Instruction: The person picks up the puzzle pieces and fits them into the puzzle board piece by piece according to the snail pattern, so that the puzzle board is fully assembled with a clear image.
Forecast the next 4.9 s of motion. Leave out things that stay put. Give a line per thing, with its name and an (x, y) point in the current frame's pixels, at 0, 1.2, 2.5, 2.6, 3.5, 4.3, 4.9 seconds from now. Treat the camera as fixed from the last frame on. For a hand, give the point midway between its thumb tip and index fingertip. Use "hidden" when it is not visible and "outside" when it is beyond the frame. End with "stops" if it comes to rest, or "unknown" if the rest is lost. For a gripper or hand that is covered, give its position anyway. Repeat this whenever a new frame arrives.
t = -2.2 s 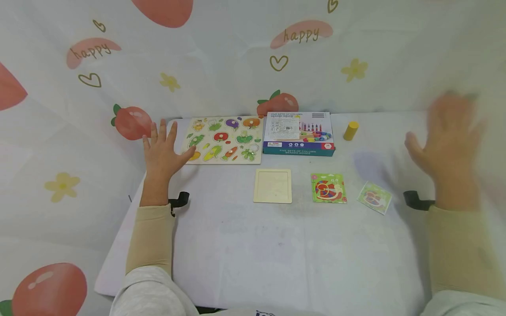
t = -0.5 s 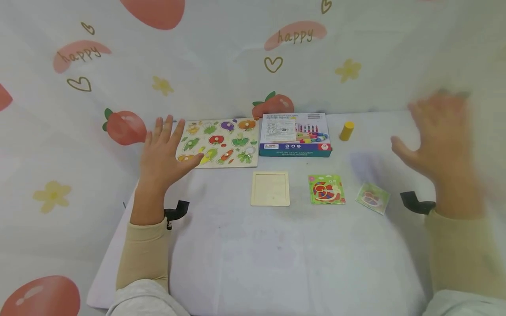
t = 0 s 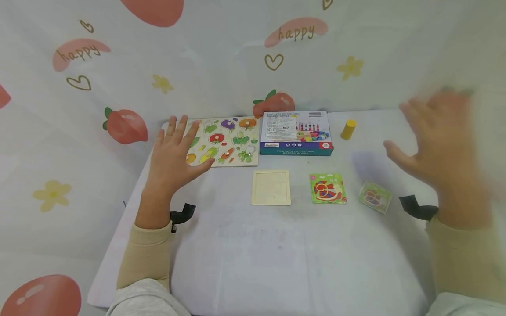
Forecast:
left hand: (200, 141) (242, 165) (252, 183) (253, 185) (253, 189) stops
right hand: (398, 123) (348, 147) (319, 171) (317, 172) (314, 180) stops

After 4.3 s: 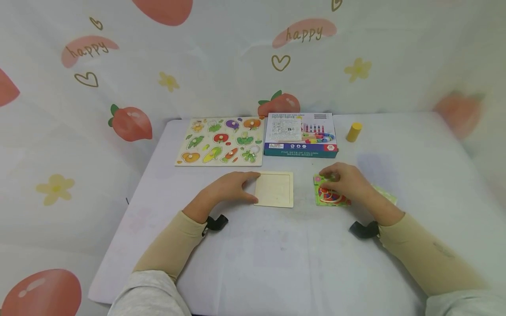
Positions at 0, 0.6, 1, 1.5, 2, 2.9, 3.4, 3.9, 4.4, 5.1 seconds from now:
green corner puzzle piece with pink flower: (319, 180) (319, 180) (318, 181) (322, 174) (334, 163) (341, 155) (323, 154) (284, 161) (271, 170) (266, 181)
right hand: (319, 181) (318, 181) (318, 180) (322, 175) (337, 166) (344, 155) (323, 155) (285, 163) (270, 171) (265, 180)

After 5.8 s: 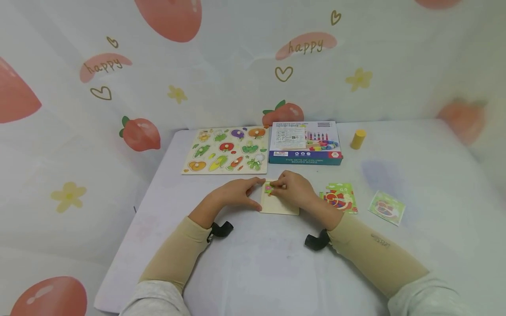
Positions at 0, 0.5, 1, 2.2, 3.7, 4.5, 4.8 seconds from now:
right hand: (268, 190) (269, 191) (273, 179) (326, 146) (340, 175) (332, 189) (332, 189)

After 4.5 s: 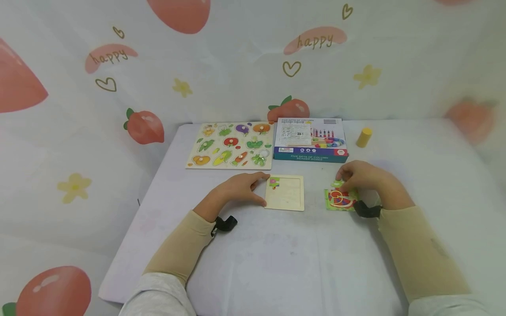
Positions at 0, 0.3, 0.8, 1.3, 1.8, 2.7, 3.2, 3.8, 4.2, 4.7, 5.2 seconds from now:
green edge puzzle piece with red tab: (338, 184) (338, 184) (337, 184) (339, 184) (345, 174) (354, 152) (337, 151) (299, 161) (287, 168) (281, 178) (283, 180)
right hand: (337, 187) (337, 187) (337, 187) (338, 187) (345, 177) (356, 156) (336, 153) (298, 164) (285, 173) (281, 180) (283, 183)

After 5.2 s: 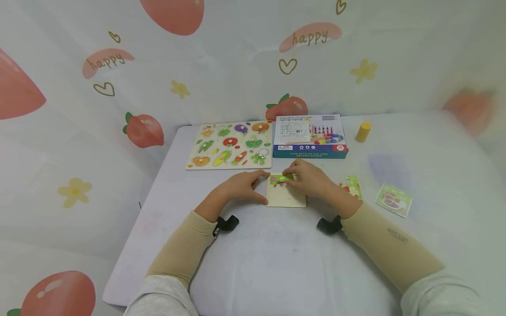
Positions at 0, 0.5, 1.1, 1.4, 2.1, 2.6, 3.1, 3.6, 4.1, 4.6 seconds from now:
right hand: (283, 181) (283, 183) (283, 184) (283, 182) (288, 171) (298, 160) (321, 148) (355, 139) (367, 147) (367, 161)

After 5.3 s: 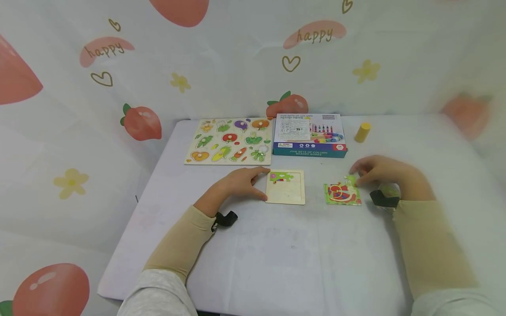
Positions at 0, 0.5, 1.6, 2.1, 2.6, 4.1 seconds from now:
green corner puzzle piece with white spots: (350, 179) (350, 179) (353, 177) (359, 158) (361, 142) (307, 153)
right hand: (353, 181) (352, 182) (353, 178) (361, 158) (365, 143) (308, 155)

